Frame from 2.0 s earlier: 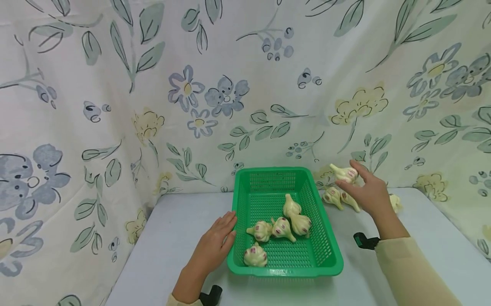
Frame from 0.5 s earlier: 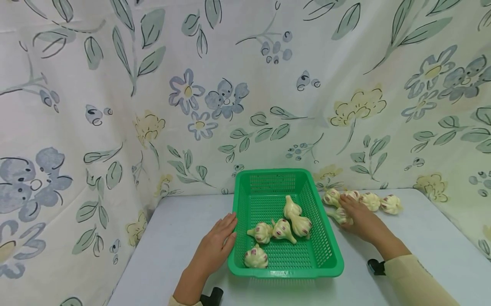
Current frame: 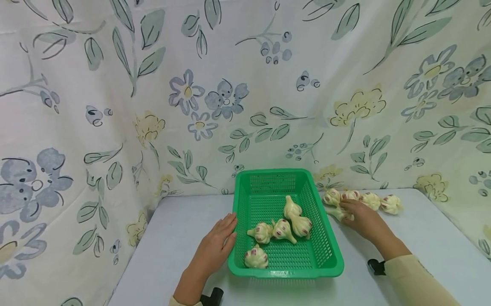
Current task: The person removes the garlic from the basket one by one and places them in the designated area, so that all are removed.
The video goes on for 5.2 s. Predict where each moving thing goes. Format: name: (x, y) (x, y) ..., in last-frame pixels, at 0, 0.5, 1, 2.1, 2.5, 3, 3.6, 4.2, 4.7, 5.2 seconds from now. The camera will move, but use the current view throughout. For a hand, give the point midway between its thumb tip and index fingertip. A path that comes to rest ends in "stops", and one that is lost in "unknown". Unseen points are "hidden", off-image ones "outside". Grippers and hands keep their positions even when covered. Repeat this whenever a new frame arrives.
right hand: (341, 214) (339, 213) (339, 213) (339, 213) (339, 211) (333, 183) (280, 185) (256, 213) (257, 229) (257, 234)

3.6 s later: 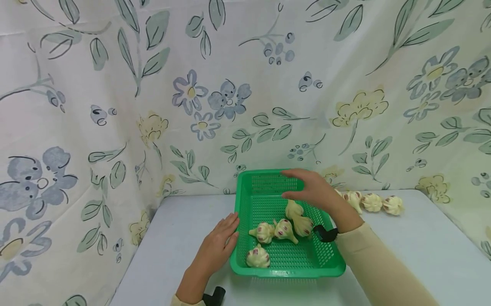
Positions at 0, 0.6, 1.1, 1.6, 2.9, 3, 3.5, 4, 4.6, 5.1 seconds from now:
garlic bulb: (263, 232) (263, 232) (263, 232) (262, 231) (263, 205) (261, 202) (258, 200) (258, 199) (263, 194) (288, 183)
garlic bulb: (284, 229) (284, 229) (284, 229) (284, 229) (282, 249) (283, 253) (288, 257) stops
right hand: (282, 185) (258, 213) (259, 229) (259, 234) (257, 209) (256, 205) (254, 197) (254, 198) (258, 195) (283, 184)

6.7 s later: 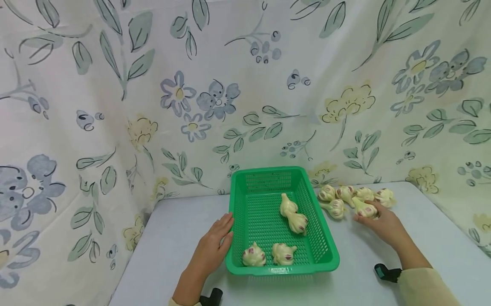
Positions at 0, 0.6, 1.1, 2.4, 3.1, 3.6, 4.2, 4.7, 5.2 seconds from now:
garlic bulb: (366, 210) (360, 216) stops
right hand: (363, 209) (358, 213) (359, 215) (360, 206) (304, 184) (257, 207) (250, 232) (252, 246) (253, 252)

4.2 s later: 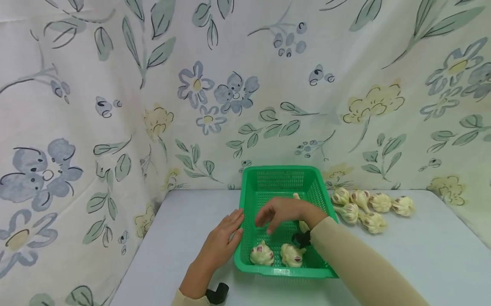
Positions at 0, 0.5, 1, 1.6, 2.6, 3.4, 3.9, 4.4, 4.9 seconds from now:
garlic bulb: (262, 255) (262, 255) (266, 256) (268, 255) (266, 239) (265, 221) (267, 205) (271, 197) (272, 194)
right hand: (260, 231) (261, 245) (262, 251) (265, 256) (263, 238) (265, 223) (264, 208) (266, 199) (267, 197)

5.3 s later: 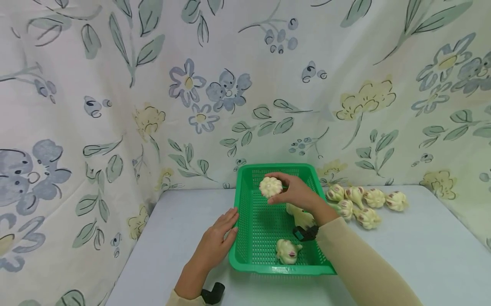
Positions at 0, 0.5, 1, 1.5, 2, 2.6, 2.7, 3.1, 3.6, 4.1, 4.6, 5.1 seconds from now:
garlic bulb: (271, 187) (289, 186) (340, 187) (382, 200) (399, 213) (393, 216) stops
right hand: (266, 189) (286, 187) (336, 184) (380, 197) (397, 209) (398, 213) stops

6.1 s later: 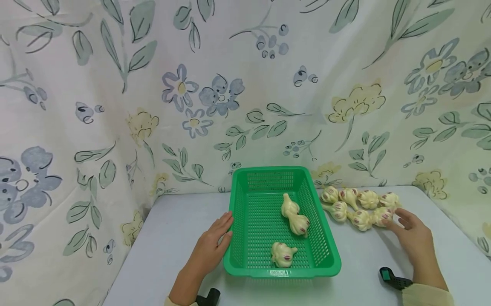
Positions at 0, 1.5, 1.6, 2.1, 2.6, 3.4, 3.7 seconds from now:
garlic bulb: (289, 207) (289, 207) (289, 207) (284, 213) (275, 209) (269, 209) (268, 211)
right hand: (395, 213) (279, 189) (279, 192) (277, 201) (270, 206) (262, 211) (263, 211)

